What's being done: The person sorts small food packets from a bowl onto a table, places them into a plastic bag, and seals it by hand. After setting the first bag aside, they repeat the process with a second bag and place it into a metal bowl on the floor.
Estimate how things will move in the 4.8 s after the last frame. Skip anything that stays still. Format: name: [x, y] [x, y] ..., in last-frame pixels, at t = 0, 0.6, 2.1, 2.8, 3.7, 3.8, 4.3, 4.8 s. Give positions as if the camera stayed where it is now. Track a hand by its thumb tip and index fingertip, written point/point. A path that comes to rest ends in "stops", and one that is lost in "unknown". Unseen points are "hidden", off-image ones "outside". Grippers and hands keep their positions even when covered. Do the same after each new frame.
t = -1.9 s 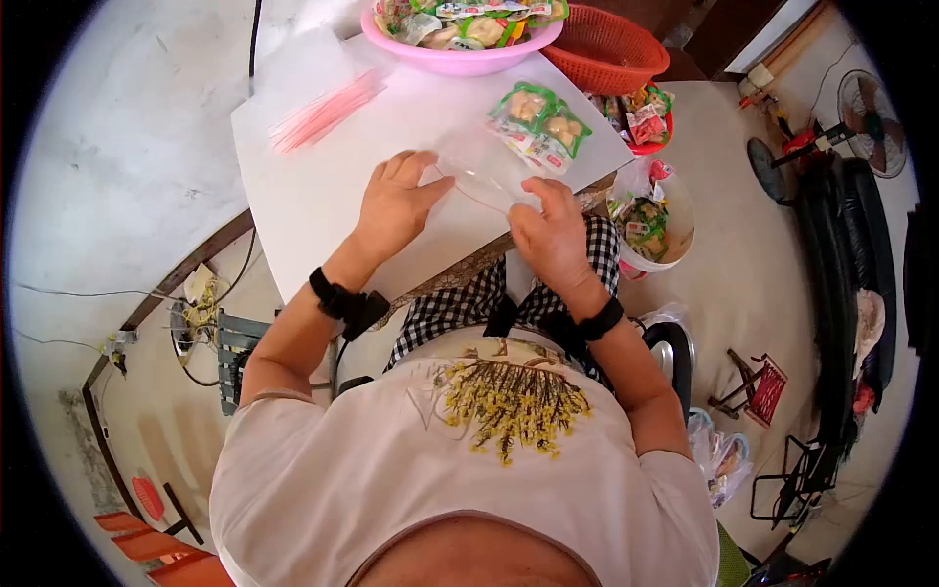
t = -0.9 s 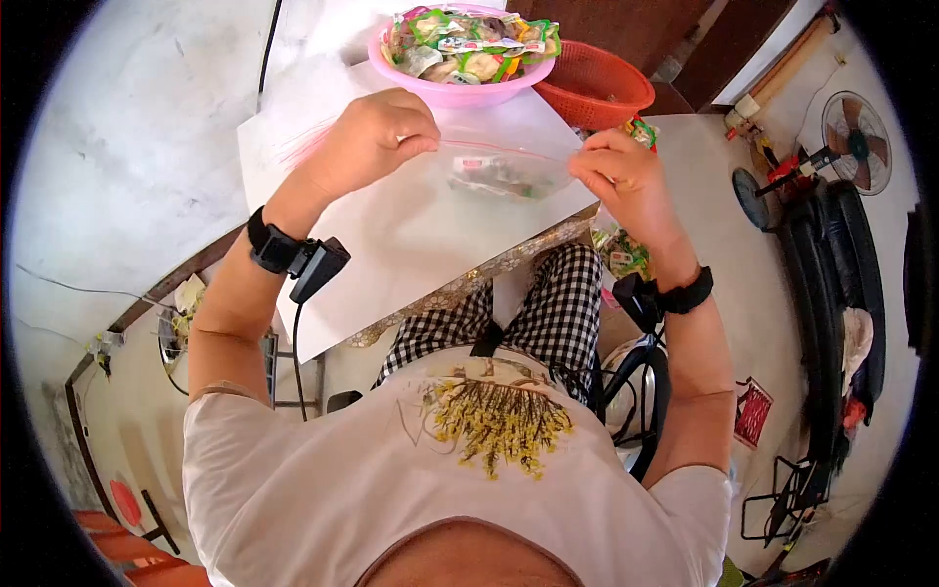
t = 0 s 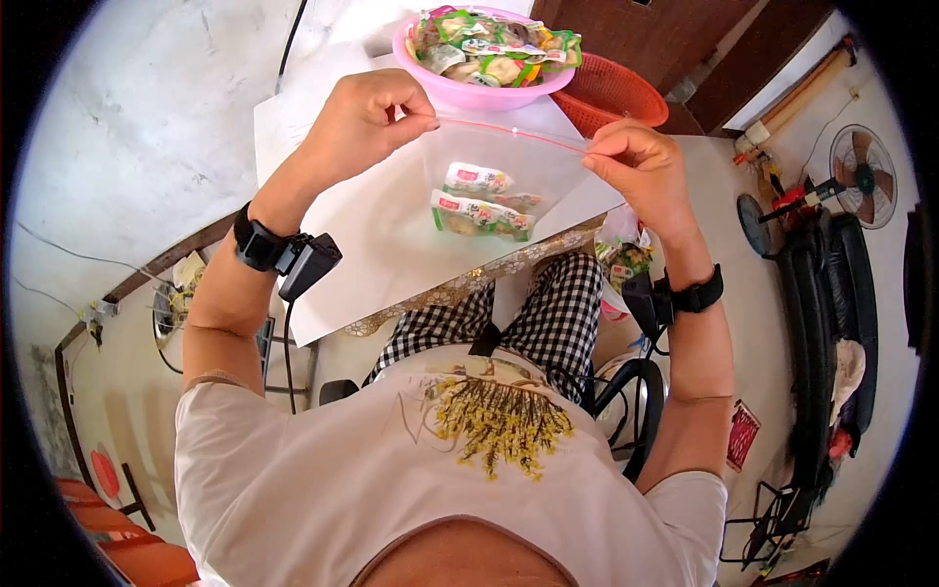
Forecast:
clear zip bag filled with food packets: [493, 185] [493, 182] [491, 194] [500, 204] [513, 195] stops
left hand: [429, 120]/[417, 120] [434, 116]/[439, 107] [479, 123]/[471, 119] [506, 129]/[514, 111] [516, 130]/[514, 127] [517, 131]/[517, 127] [511, 136]/[508, 134] [522, 140]/[509, 141]
right hand: [586, 159]/[597, 161] [583, 153]/[584, 139] [512, 132]/[524, 135] [510, 137]/[519, 136] [573, 157]/[580, 153] [585, 164]/[590, 156] [590, 169]/[597, 163] [597, 174]/[599, 180]

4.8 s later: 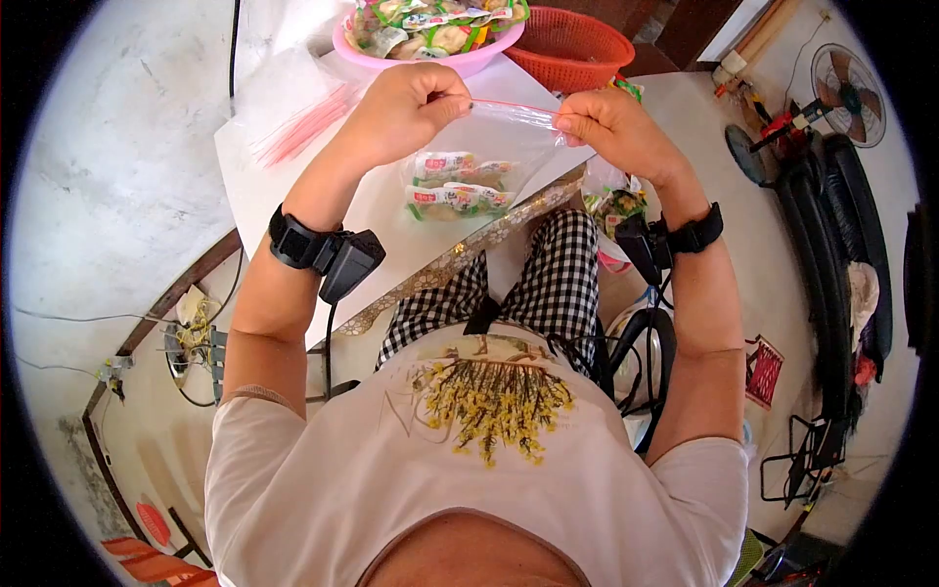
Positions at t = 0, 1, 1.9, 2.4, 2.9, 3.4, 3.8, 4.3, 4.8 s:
clear zip bag filled with food packets: [469, 167] hidden [667, 352] [651, 334] stops

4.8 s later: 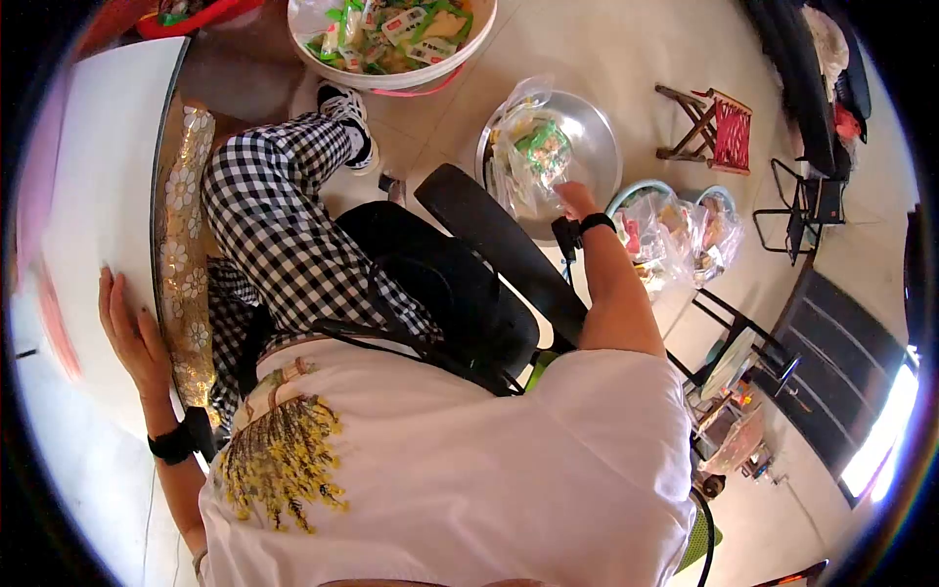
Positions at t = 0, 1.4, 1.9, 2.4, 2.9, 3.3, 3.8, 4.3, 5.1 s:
clear zip bag filled with food packets: [541, 151] [541, 151] [541, 151] [541, 151] [541, 151] [541, 151] [541, 151] [496, 129] [511, 161]
round metal bowl: [550, 161] [550, 161] [550, 161] [550, 161] [550, 161] [553, 157] [522, 142] [487, 130] [487, 130]
left hand: [133, 307]/[116, 272] [139, 301]/[110, 274] [136, 298]/[109, 275] [165, 299]/[119, 261] [166, 298]/[128, 244] [164, 302]/[129, 240] [161, 297]/[129, 241] [158, 297]/[127, 245] [159, 303]/[126, 248]
right hand: [548, 196]/[555, 195] [263, 61]/[269, 73] [151, 160]/[152, 152] [384, 37]/[390, 33] [505, 155]/[509, 154] [471, 163]/[463, 157] [435, 153]/[436, 146] [516, 156]/[516, 159] [538, 192]/[538, 174]

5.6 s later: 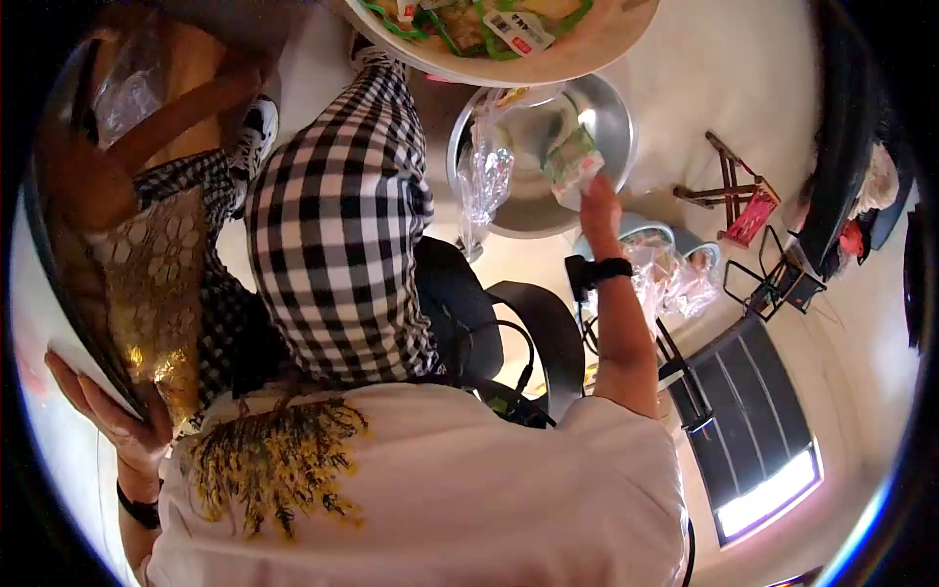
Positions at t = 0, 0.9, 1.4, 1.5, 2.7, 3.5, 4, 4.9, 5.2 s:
clear zip bag filled with food packets: [572, 161] [521, 208] hidden hidden hidden hidden hidden hidden hidden
left hand: [122, 377]/[75, 368] [106, 364]/[63, 345] [130, 370]/[58, 350] [135, 374]/[56, 343] unknown
right hand: [583, 191]/[584, 187] [515, 241]/[517, 230] [580, 220]/[587, 194] [623, 192]/[635, 157] unknown

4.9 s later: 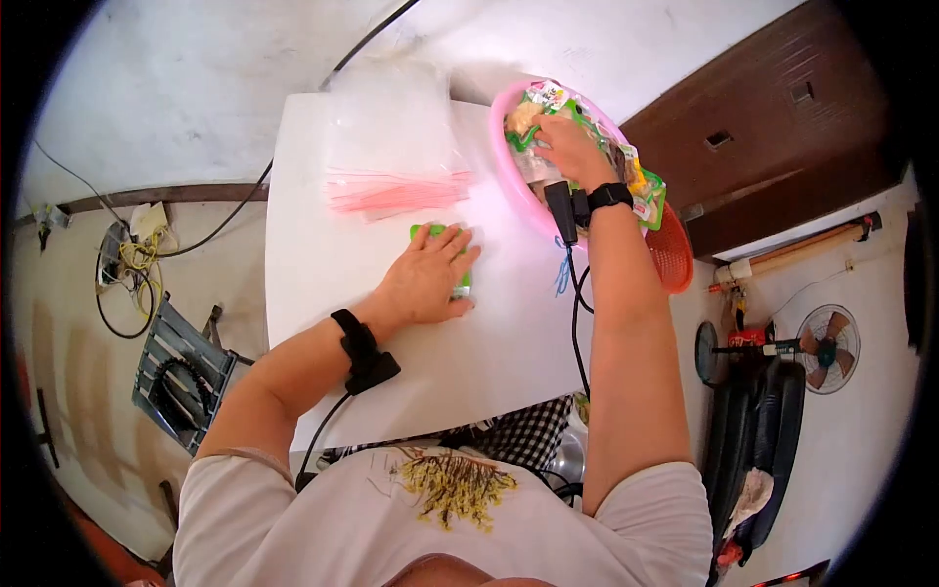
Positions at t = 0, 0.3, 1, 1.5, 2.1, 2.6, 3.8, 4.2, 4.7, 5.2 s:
small dark green food packet with white top: [531, 112] [545, 128] [510, 270] [502, 253] stops
light green food packet with white barcode end: hidden hidden [571, 127] [571, 127] [571, 127] [565, 125] [541, 317] [542, 314] [540, 311] [529, 307]
left hand: [466, 301]/[473, 249] [464, 301]/[472, 245] [463, 289]/[481, 248] [469, 305]/[494, 266] [467, 305]/[490, 260] [469, 303]/[487, 259] [436, 248]/[445, 215] [431, 255]/[445, 225] [449, 356]/[479, 306] [478, 326]/[501, 280]
right hand: [532, 143]/[531, 128] [568, 143]/[553, 138] [539, 288]/[522, 280] [591, 269]/[583, 266] [609, 193]/[622, 180] [575, 166]/[576, 148] [530, 376]/[529, 357] [527, 376]/[527, 359] [528, 375]/[531, 349] [542, 344]/[543, 321]

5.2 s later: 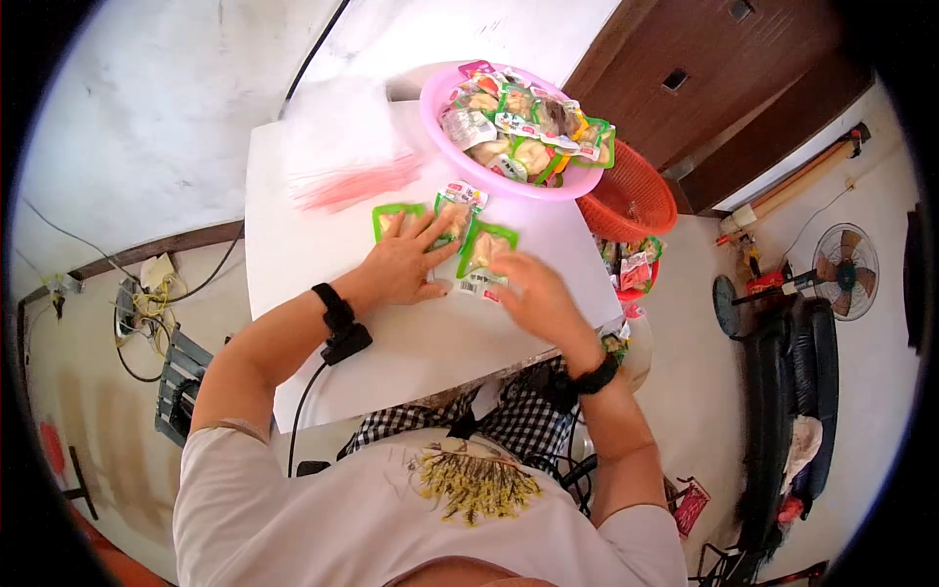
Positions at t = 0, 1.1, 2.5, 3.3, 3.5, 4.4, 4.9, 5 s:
dark green food packet with white top: [516, 100] [513, 96] [501, 94] [540, 274] [537, 258] stops
empty clear zip bag with red strip: hidden hidden hidden hidden [341, 155] [341, 123] [355, 174] [359, 166]
left hand: [442, 290]/[455, 242] [440, 290]/[449, 247] [439, 286]/[448, 248] [386, 302]/[388, 281] [365, 257]/[366, 247] [314, 146]/[313, 144] [349, 221]/[345, 221] [342, 209]/[340, 208]
right hand: [499, 290]/[495, 267] [515, 122]/[515, 117] [513, 103]/[510, 102] [566, 284]/[556, 265] [564, 282]/[553, 253] [531, 300]/[546, 271] stops

